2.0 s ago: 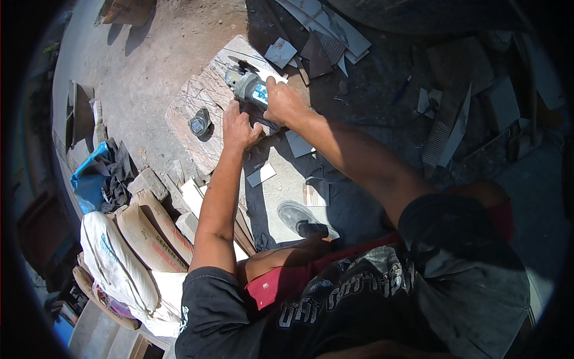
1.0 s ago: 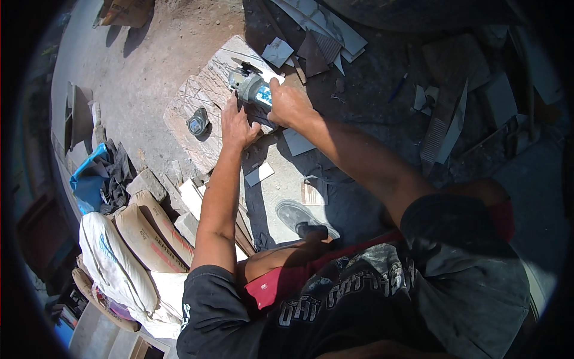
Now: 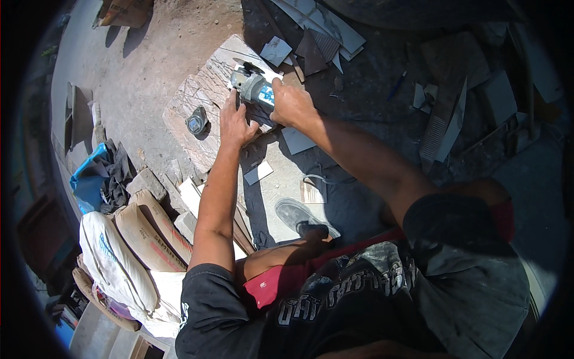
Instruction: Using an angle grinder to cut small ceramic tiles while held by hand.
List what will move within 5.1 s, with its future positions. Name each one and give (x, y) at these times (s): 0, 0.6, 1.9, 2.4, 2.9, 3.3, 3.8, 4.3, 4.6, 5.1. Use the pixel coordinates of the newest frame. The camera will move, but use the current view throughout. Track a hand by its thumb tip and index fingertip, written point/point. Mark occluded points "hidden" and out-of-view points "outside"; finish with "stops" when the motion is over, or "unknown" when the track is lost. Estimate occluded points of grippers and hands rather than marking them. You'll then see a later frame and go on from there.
blue and silver angle grinder: (260, 92) (264, 93) (271, 96) (279, 99) (327, 74) (328, 77) (311, 70) (285, 65) (283, 62) (253, 68)
left hand: (252, 123)/(242, 107) (252, 122)/(243, 104) (249, 123)/(243, 94) (250, 124)/(246, 92) (252, 105)/(232, 81) (259, 96)/(233, 73) (254, 105)/(247, 90) (273, 111)/(261, 89) (278, 114)/(264, 95) (269, 105)/(255, 91)
right hand: (277, 111)/(279, 91) (279, 115)/(283, 92) (287, 119)/(291, 96) (295, 123)/(299, 98) (323, 102)/(336, 70) (324, 106)/(338, 74) (311, 99)/(319, 63) (289, 89)/(299, 59) (286, 88)/(296, 59) (268, 93)/(274, 66)

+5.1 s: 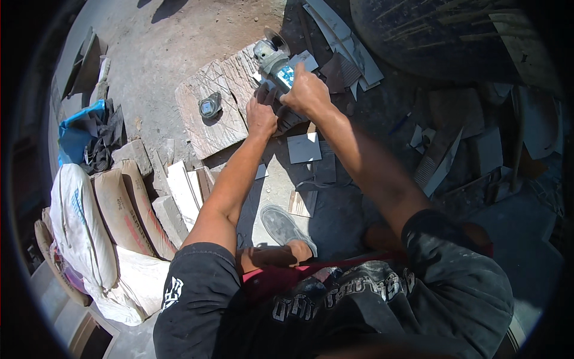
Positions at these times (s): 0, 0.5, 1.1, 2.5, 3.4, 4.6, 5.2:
blue and silver angle grinder: (283, 72) (268, 79) (268, 79) (272, 82) (272, 83) (275, 86) (276, 88)
small white ceramic tile: (272, 83) (271, 70) (271, 69) (276, 72) (277, 73) (279, 77) (280, 79)
left hand: (282, 111)/(272, 95) (263, 124)/(266, 112) (265, 126)/(262, 105) (270, 124)/(266, 109) stops
right hand: (290, 98)/(301, 76) (275, 99)/(283, 79) (274, 99)/(283, 79) (278, 101)/(286, 82) (279, 103)/(288, 84) (283, 105)/(291, 86) (284, 106)/(293, 88)

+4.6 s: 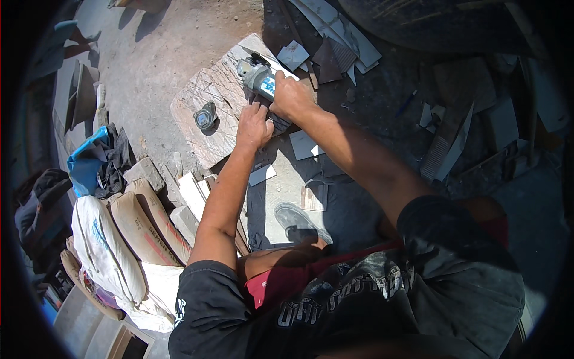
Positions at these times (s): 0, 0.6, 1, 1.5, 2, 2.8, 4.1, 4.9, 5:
blue and silver angle grinder: (266, 84) (268, 86) (269, 87) (273, 88) (273, 88) (276, 90) (287, 97) (292, 100) (293, 100)
left hand: (269, 121)/(264, 112) (270, 120)/(263, 111) (269, 121)/(263, 110) (269, 120)/(264, 100) (256, 115)/(252, 95) (246, 107)/(248, 85) (247, 112)/(251, 81) (246, 115)/(250, 82) unknown
right hand: (278, 102)/(284, 81) (279, 104)/(286, 83) (282, 105)/(288, 84) (284, 107)/(290, 86) (286, 107)/(290, 87) (289, 110)/(294, 91) (298, 119)/(303, 94) (305, 122)/(309, 100) (305, 122)/(310, 101)

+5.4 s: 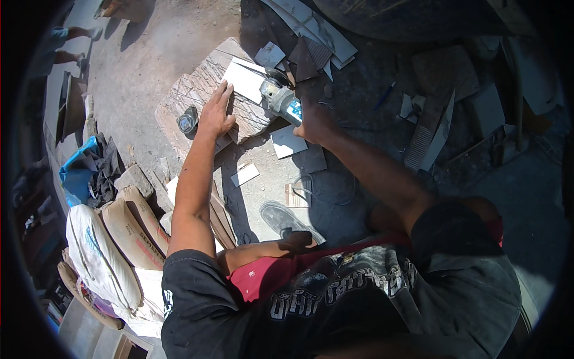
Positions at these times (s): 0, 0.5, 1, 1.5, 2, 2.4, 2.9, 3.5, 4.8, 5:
blue and silver angle grinder: (290, 107) (330, 89) (334, 87) (345, 93) (351, 94) (348, 93) (343, 92) (339, 92) stops
small white ceramic tile: (245, 81) (249, 80) (260, 91) (262, 90) (267, 88) (265, 94) (259, 100) (249, 97) (229, 101) (227, 101)
left hand: (229, 115)/(230, 83) (246, 87)/(227, 68) (244, 99)/(232, 88) (243, 100)/(232, 84) (257, 99)/(245, 66) (254, 99)/(248, 78) (246, 93)/(245, 90) (233, 93)/(230, 77) (229, 75)/(235, 74) (226, 76)/(231, 74)
right hand: (298, 130)/(307, 101) (322, 113)/(339, 85) (323, 108)/(336, 88) (333, 107)/(335, 89) (337, 108)/(341, 91) (336, 107)/(340, 90) (331, 107)/(335, 91) (328, 106)/(330, 91) stops

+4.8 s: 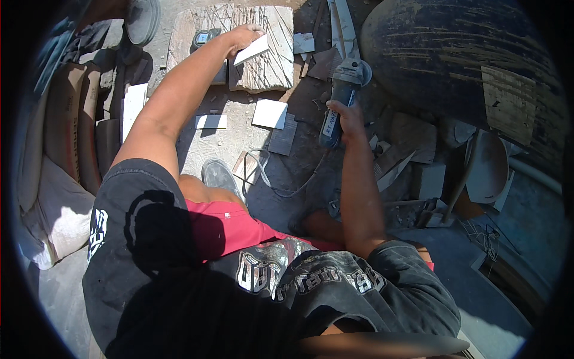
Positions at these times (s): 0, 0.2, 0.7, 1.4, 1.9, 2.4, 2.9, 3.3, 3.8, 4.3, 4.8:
blue and silver angle grinder: (343, 100) (343, 98) (340, 95) (342, 94) (342, 85) (337, 76) (328, 74) (328, 82) (314, 75) (321, 66) (325, 70)
small white ceramic tile: (252, 49) (251, 49) (254, 57) (280, 69) (282, 63) (286, 61) (286, 61) (287, 61) (287, 57) (291, 53) (291, 53)
left hand: (264, 33)/(266, 36) (262, 31)/(265, 33) (263, 33)/(265, 35) (284, 45)/(284, 43) (276, 40)/(276, 34) (332, 121)/(325, 111) (321, 119)/(303, 103) (277, 93)/(276, 58) (279, 84)/(281, 54) (321, 109)/(304, 91) (297, 89)/(292, 77)
right hand: (328, 103)/(334, 97) (329, 102)/(334, 95) (329, 101)/(335, 92) (335, 101)/(332, 92) (339, 91)/(329, 85) (335, 81)/(323, 74) (318, 69)/(326, 67) (323, 76)/(319, 77) (309, 73)/(306, 71) (312, 67)/(317, 63) (316, 69)/(312, 67)

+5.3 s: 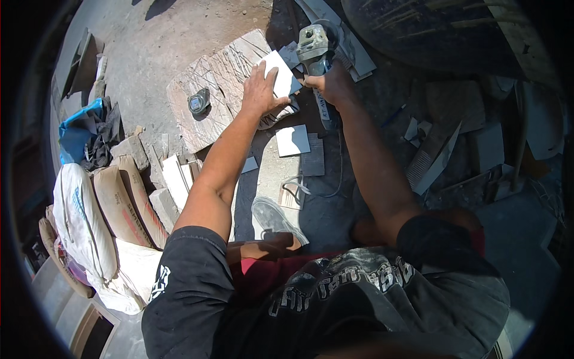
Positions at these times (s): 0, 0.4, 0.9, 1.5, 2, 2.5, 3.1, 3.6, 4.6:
blue and silver angle grinder: (318, 68) (285, 54) (271, 65) stops
small white ceramic tile: (279, 75) (272, 74) (257, 74) stops
left hand: (286, 101)/(277, 67) (264, 93)/(259, 65) (260, 91)/(254, 86) (254, 88)/(250, 81) (257, 92)/(254, 83) (260, 95)/(250, 73) stops
right hand: (305, 83)/(322, 66) (281, 70)/(296, 55) (271, 75)/(280, 60) (268, 71)/(276, 58) (264, 74)/(277, 58) (267, 73)/(276, 59) stops

